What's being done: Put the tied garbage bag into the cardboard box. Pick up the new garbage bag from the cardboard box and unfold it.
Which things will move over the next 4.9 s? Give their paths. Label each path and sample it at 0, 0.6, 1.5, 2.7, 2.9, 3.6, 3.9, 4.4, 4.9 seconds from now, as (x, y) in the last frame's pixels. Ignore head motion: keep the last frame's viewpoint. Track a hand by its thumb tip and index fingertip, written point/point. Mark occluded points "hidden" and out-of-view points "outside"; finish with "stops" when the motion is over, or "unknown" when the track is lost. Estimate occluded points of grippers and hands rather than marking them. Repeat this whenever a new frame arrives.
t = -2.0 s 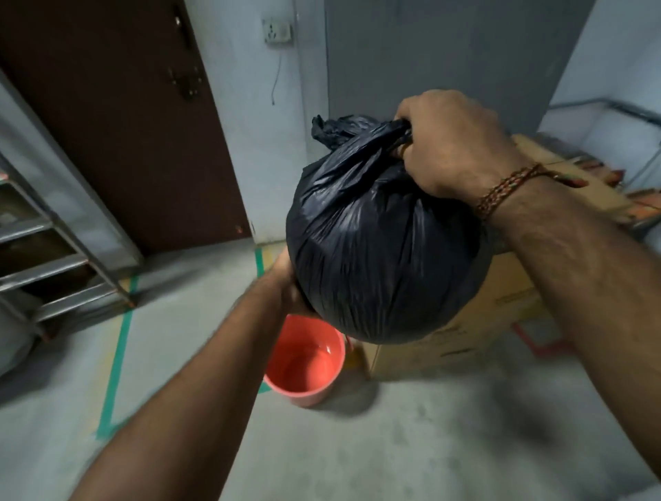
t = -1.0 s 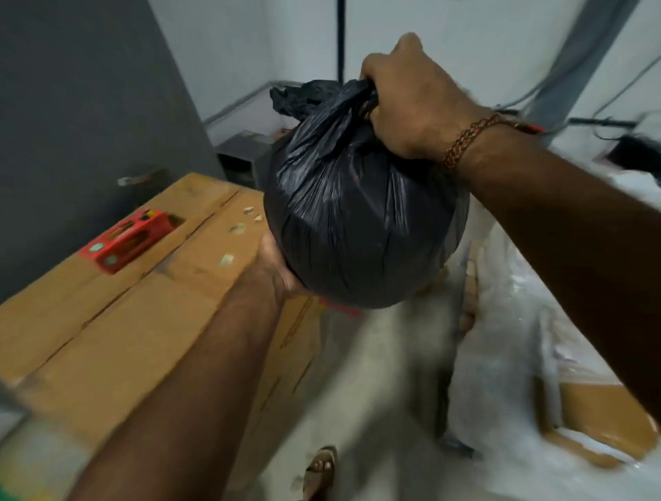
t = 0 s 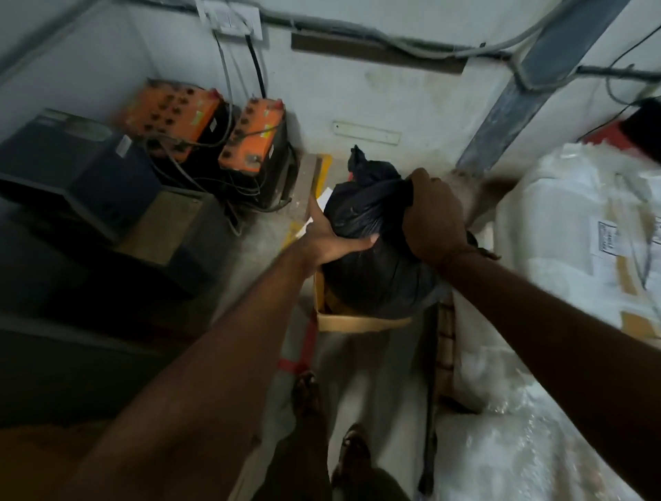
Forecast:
tied full black garbage bag: (380, 243) (358, 273) (364, 279) (356, 295) (356, 295) (356, 295) (356, 295) hidden hidden
left hand: (388, 235)/(311, 191) (358, 272)/(328, 249) (351, 274)/(346, 261) (357, 261)/(349, 249) (377, 237)/(360, 247) outside unknown
right hand: (413, 196)/(413, 188) (375, 257)/(374, 250) (377, 268)/(378, 259) (367, 243)/(372, 252) (369, 227)/(371, 239) outside unknown

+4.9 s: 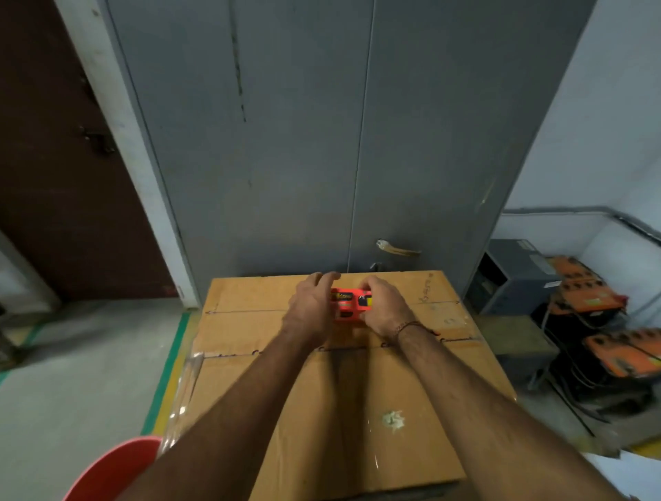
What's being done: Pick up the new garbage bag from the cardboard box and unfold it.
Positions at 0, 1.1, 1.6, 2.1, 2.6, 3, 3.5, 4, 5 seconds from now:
small red carton: (341, 304) (311, 308) (310, 306) (312, 306) (316, 307) (316, 306) (323, 294) (318, 293) (268, 320)
left hand: (335, 313)/(335, 272) (333, 324)/(336, 287) (337, 323)/(336, 279) (338, 322)/(342, 279) (342, 332)/(353, 294) (338, 333)/(358, 296) (332, 325)/(364, 292) (337, 317)/(363, 288) (346, 276)/(359, 260)
right hand: (361, 317)/(359, 291) (373, 314)/(359, 292) (360, 322)/(349, 296) (360, 312)/(357, 317) (342, 328)/(339, 322) (336, 329)/(337, 324) (347, 321)/(341, 319) (354, 312)/(343, 310) (412, 300)/(401, 295)

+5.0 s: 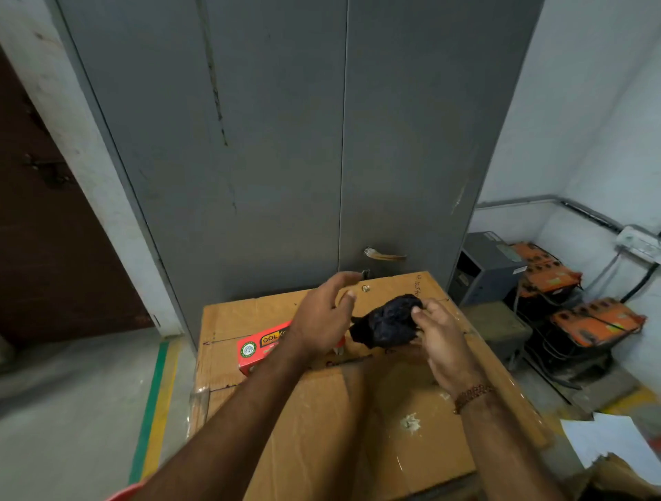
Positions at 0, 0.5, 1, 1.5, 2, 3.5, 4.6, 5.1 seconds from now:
new empty black garbage bag: (388, 322) (372, 311) (362, 305) (380, 297) (370, 309) (367, 313) (347, 288) (358, 291)
left hand: (352, 291)/(361, 274) (379, 319)/(370, 301) (355, 301)/(364, 298) (373, 322)/(365, 282) (359, 286)/(363, 292) (390, 304)/(388, 316) (362, 282)/(341, 259) (368, 284)/(359, 278)
right hand: (414, 306)/(403, 302) (373, 314)/(392, 291) (397, 315)/(390, 298) (357, 296)/(368, 288) (378, 310)/(375, 275) (390, 295)/(407, 280) (398, 289)/(401, 270) (392, 288)/(399, 262)

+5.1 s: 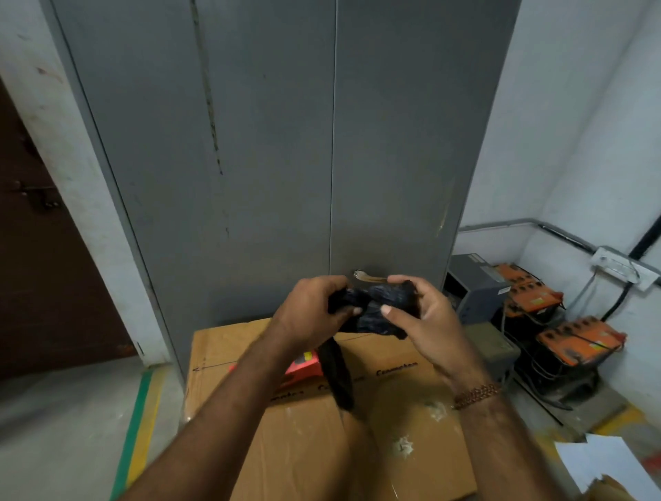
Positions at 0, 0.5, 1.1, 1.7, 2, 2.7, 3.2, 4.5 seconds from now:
new empty black garbage bag: (349, 312) (304, 294) (311, 303) (306, 300) (301, 296) (253, 303) (201, 321) outside
left hand: (358, 305)/(350, 300) (330, 287)/(326, 298) (318, 287)/(313, 302) (285, 290)/(286, 297) (275, 288)/(273, 292) (214, 297)/(209, 300) (140, 316)/(136, 316) outside
right hand: (381, 309)/(387, 284) (403, 290)/(396, 283) (435, 265)/(412, 266) (446, 274)/(424, 270) (418, 277)/(418, 277) (379, 277)/(379, 283) (359, 284)/(355, 296) (192, 397)/(185, 401)

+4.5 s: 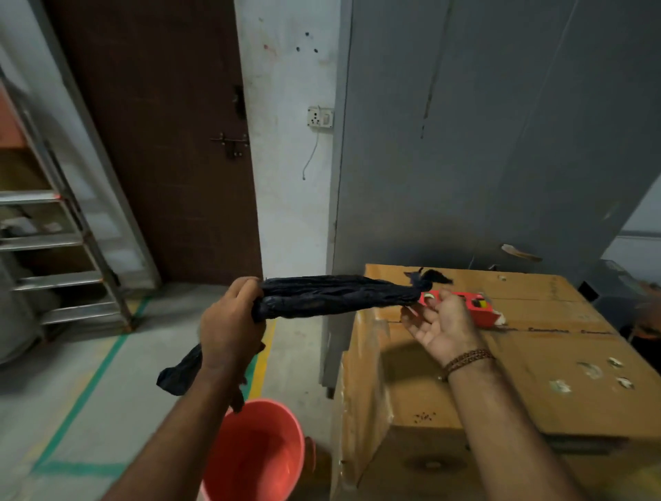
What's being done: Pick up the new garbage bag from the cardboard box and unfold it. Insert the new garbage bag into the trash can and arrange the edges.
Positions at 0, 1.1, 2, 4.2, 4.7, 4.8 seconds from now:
new empty black garbage bag: (305, 296) (204, 338) (168, 331) (140, 365) (151, 386) (153, 390)
left hand: (256, 308)/(258, 301) (169, 322)/(193, 307) (173, 277)/(181, 276) (91, 274)/(107, 262) unknown
right hand: (433, 289)/(416, 294) (235, 300)/(224, 317) (140, 306)/(173, 303) unknown

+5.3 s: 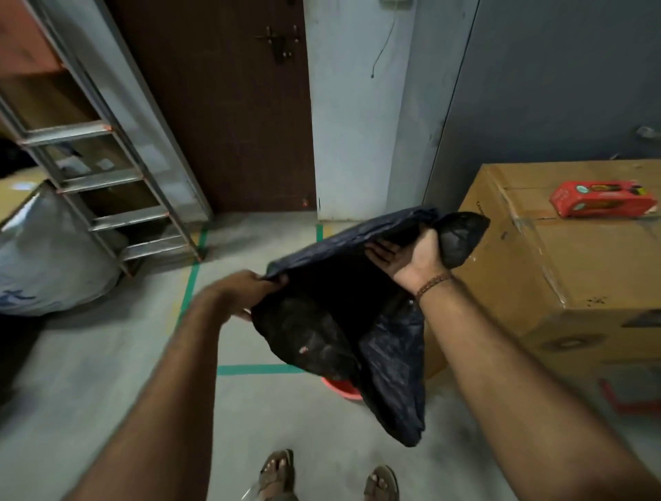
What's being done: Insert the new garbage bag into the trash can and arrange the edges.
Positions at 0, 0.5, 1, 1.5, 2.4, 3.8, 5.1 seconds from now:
new empty black garbage bag: (356, 310) (364, 330) (354, 354) (349, 355) (343, 364) (347, 339) (340, 338)
red plastic bucket: (346, 385) (346, 385) (346, 385) (346, 385) (346, 385) (345, 354) (341, 350)
left hand: (286, 279)/(275, 296) (296, 297)/(288, 308) (313, 335)/(303, 345) (322, 335)/(315, 342) (321, 338)/(307, 336) (346, 346)/(349, 336) (328, 332)/(311, 329)
right hand: (415, 219)/(385, 224) (396, 259)/(404, 271) (365, 318)/(380, 320) (331, 371)/(341, 368) (341, 381)/(335, 376) (361, 345)/(360, 339) (359, 335)/(358, 335)

